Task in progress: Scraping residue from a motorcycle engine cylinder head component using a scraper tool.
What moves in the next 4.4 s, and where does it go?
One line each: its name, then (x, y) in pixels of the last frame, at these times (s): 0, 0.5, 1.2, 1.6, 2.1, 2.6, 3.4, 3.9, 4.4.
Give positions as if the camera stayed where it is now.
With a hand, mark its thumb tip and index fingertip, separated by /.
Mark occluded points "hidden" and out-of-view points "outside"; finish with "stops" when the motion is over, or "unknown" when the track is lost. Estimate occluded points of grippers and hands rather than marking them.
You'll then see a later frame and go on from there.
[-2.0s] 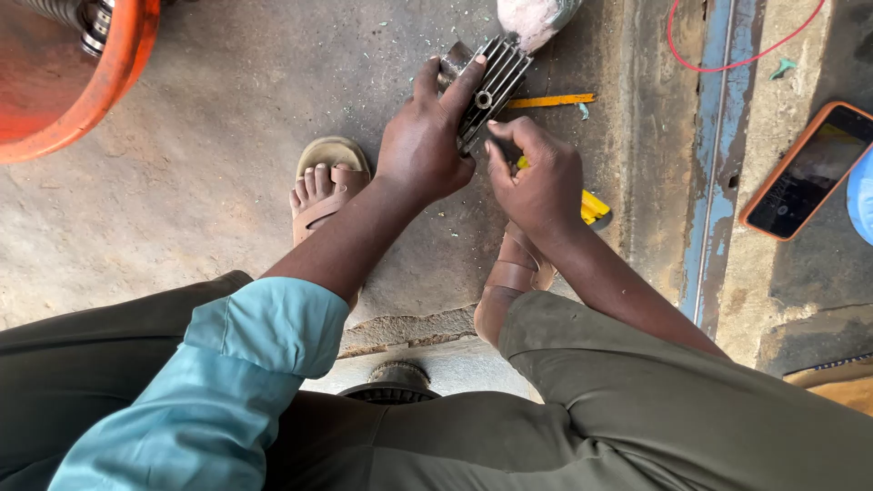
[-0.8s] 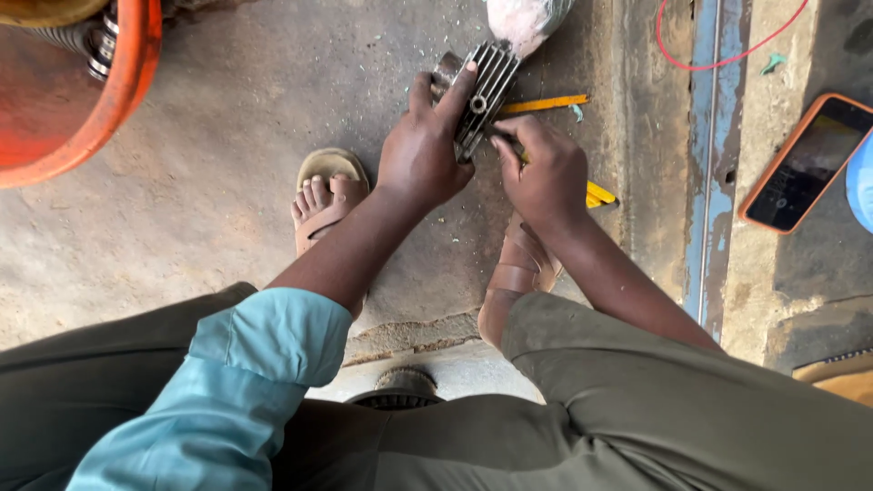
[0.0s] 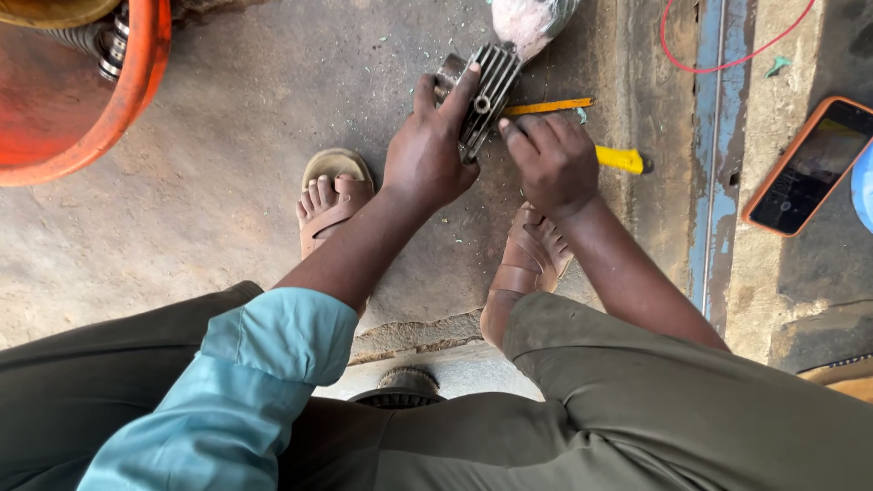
yellow utility knife scraper: (604, 157) (594, 196) (545, 138) (533, 153) (550, 211) (538, 183) (518, 136) (574, 230) (581, 222)
right hand: (509, 133)/(508, 126) (508, 129)/(512, 128) (518, 110)/(524, 113) (504, 132)/(510, 133) (499, 132)/(503, 134) (499, 129)/(508, 125) stops

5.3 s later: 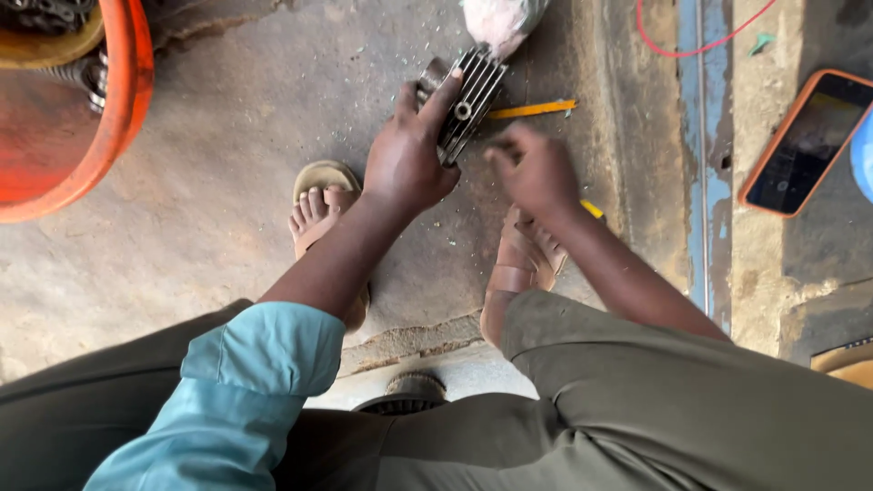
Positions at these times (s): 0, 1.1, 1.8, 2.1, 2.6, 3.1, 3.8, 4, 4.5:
finned metal cylinder head: (462, 100) (468, 100) (474, 105) (495, 112) (487, 108) (468, 104) stops
yellow utility knife scraper: (587, 206) (605, 174) (588, 201) (538, 172) (564, 175) (595, 178) (619, 170) (592, 163) (532, 148)
left hand: (445, 172)/(454, 70) (445, 169)/(457, 72) (444, 167)/(465, 83) (458, 163)/(472, 92) (452, 176)/(460, 88) (443, 171)/(428, 72) (450, 165)/(424, 113) stops
right hand: (487, 153)/(495, 145) (507, 102)/(520, 101) (493, 138)/(503, 138) (512, 154)/(516, 155) (539, 116)/(544, 122) (502, 120)/(505, 114) (533, 91)/(542, 89) (526, 121)/(536, 116) (511, 132)/(512, 129)

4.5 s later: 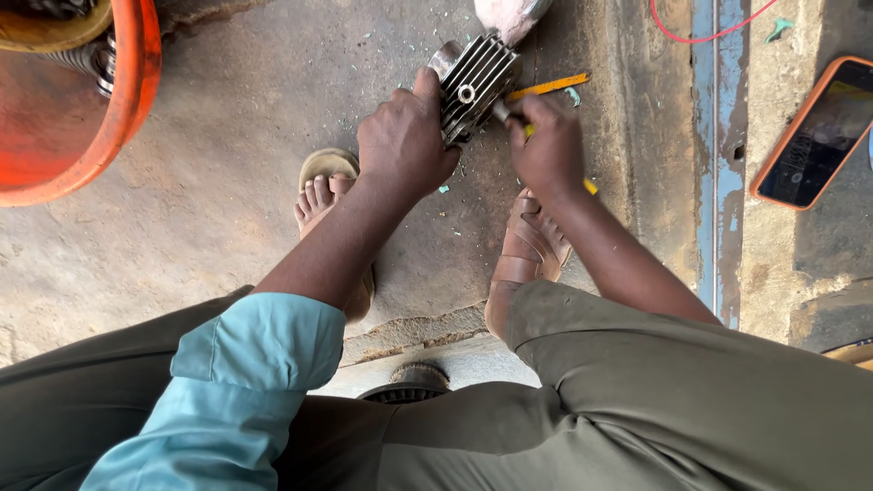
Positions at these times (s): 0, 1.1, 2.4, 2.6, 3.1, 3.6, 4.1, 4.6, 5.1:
finned metal cylinder head: (472, 86) (475, 91) (450, 94) (438, 88) (461, 102) stops
yellow utility knife scraper: (535, 136) (576, 190) (595, 177) (577, 172) (565, 190) (569, 195) (532, 238) (561, 203) (576, 189)
left hand: (443, 148)/(422, 94) (437, 147)/(424, 96) (453, 129)/(400, 51) (446, 135)/(386, 62) (440, 165)/(425, 69) (437, 160)/(426, 79) (434, 159)/(426, 77) (447, 162)/(428, 76) (440, 165)/(422, 72)
right hand: (513, 120)/(514, 117) (505, 140)/(507, 125) (495, 151)/(493, 137) (482, 144)/(477, 126) (486, 145)/(494, 141) (487, 149)/(488, 144) (464, 165)/(472, 166) (475, 159)/(479, 154) (494, 153)/(496, 152)

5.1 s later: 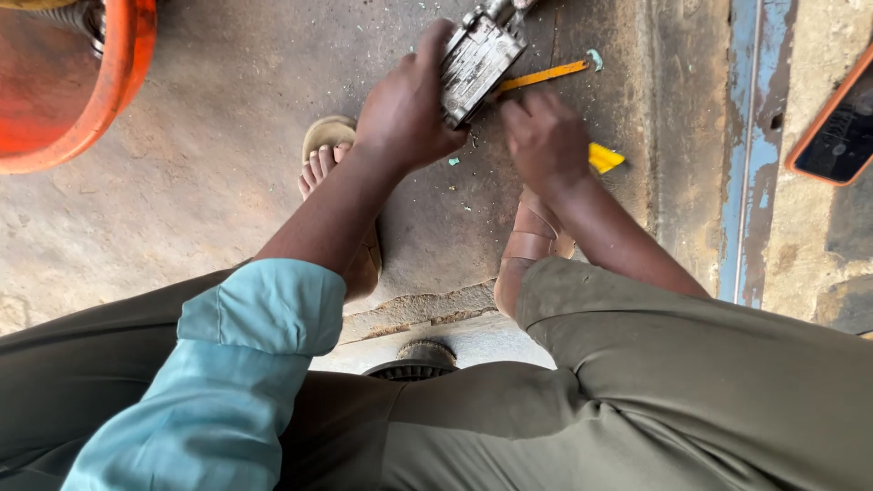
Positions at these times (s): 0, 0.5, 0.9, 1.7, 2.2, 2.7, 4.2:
yellow utility knife scraper: (597, 155) (538, 145) (547, 147) (512, 124) (490, 110) (527, 162) hidden
left hand: (455, 128)/(439, 24) (460, 117)/(426, 83) (448, 116)/(413, 68) (469, 123)/(419, 79) (409, 104)/(430, 22) (426, 113)/(455, 19) (432, 112)/(456, 27)
right hand: (512, 117)/(513, 115) (505, 132)/(510, 123) (525, 141)/(522, 110) (508, 107)/(513, 105) (487, 116)/(497, 103) (479, 119)/(486, 123) (476, 138)/(483, 135)

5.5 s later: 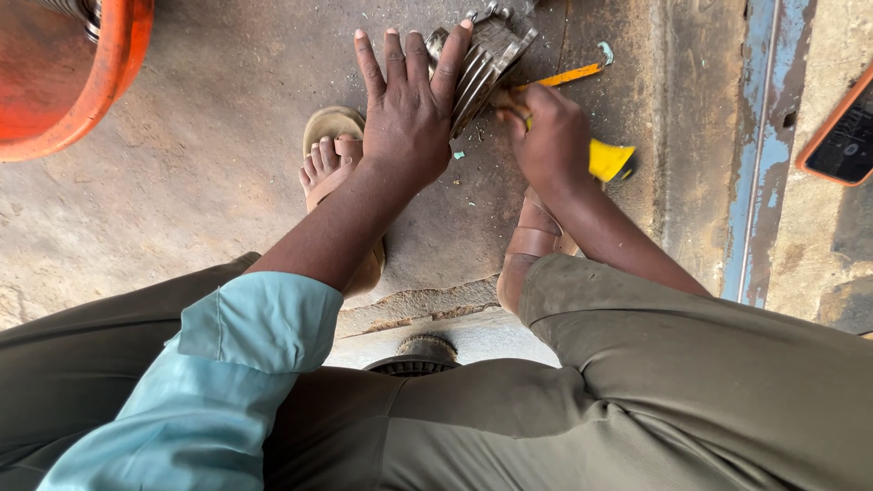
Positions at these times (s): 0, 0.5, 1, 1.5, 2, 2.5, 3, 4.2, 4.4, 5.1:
finned metal cylinder head: (479, 65) (480, 66) (482, 65) (480, 67) (482, 65) (483, 67) (470, 59) outside outside outside
yellow utility knife scraper: (597, 158) (594, 161) (545, 135) (501, 112) (560, 205) (553, 223) (555, 194) (697, 84) (672, 113) (584, 60)
left hand: (436, 120)/(456, 25) (439, 117)/(457, 24) (431, 118)/(457, 28) (434, 117)/(457, 27) (432, 117)/(459, 26) (437, 108)/(460, 27) (435, 109)/(414, 80) (540, 15)/outside (561, 20)/outside (552, 23)/outside
right hand: (509, 110)/(513, 104) (499, 114)/(507, 110) (489, 115)/(493, 126) (502, 108)/(502, 112) (488, 121)/(493, 140) (478, 153)/(479, 161) (517, 129)/(516, 143) (612, 32)/(600, 23) (588, 27)/(590, 25) (566, 38)/(566, 34)

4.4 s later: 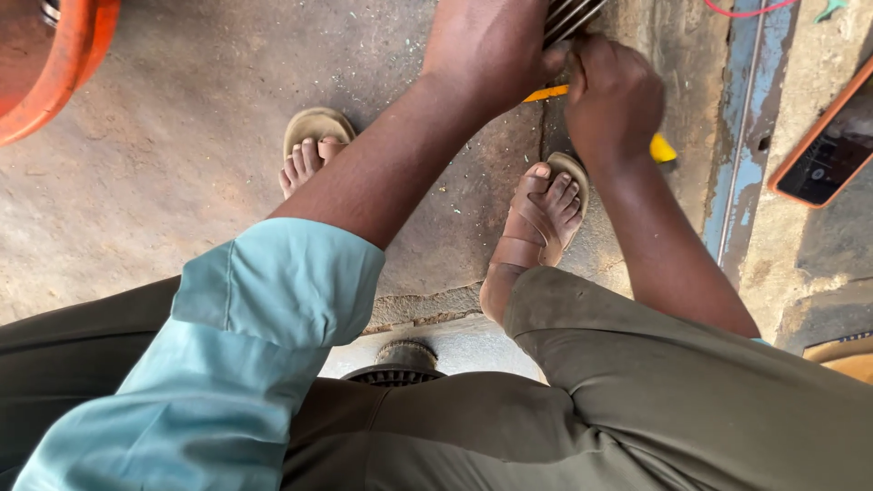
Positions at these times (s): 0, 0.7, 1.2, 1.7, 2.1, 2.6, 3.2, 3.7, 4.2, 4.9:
finned metal cylinder head: (567, 14) (556, 17) (541, 25) (536, 33) (522, 36) (518, 40) stops
yellow utility knife scraper: (659, 147) (577, 88) (643, 168) (579, 99) (563, 103) (586, 176) (635, 182) (614, 197) (612, 191) (600, 205)
left hand: (557, 50)/(545, 16) (548, 51)/(531, 15) (532, 50)/(515, 22) (531, 66)/(512, 22) (520, 63)/(502, 21) (522, 56)/(499, 5) (487, 78)/(476, 17) (482, 94)/outside stops
right hand: (582, 57)/(585, 54) (561, 66)/(560, 62) (564, 66)/(567, 66) (548, 81)/(552, 73) (541, 83)/(548, 81) (582, 98)/(580, 92) (544, 102)/(547, 74) (533, 108)/(534, 83) (537, 107)/(541, 95) (523, 121)/(527, 92)

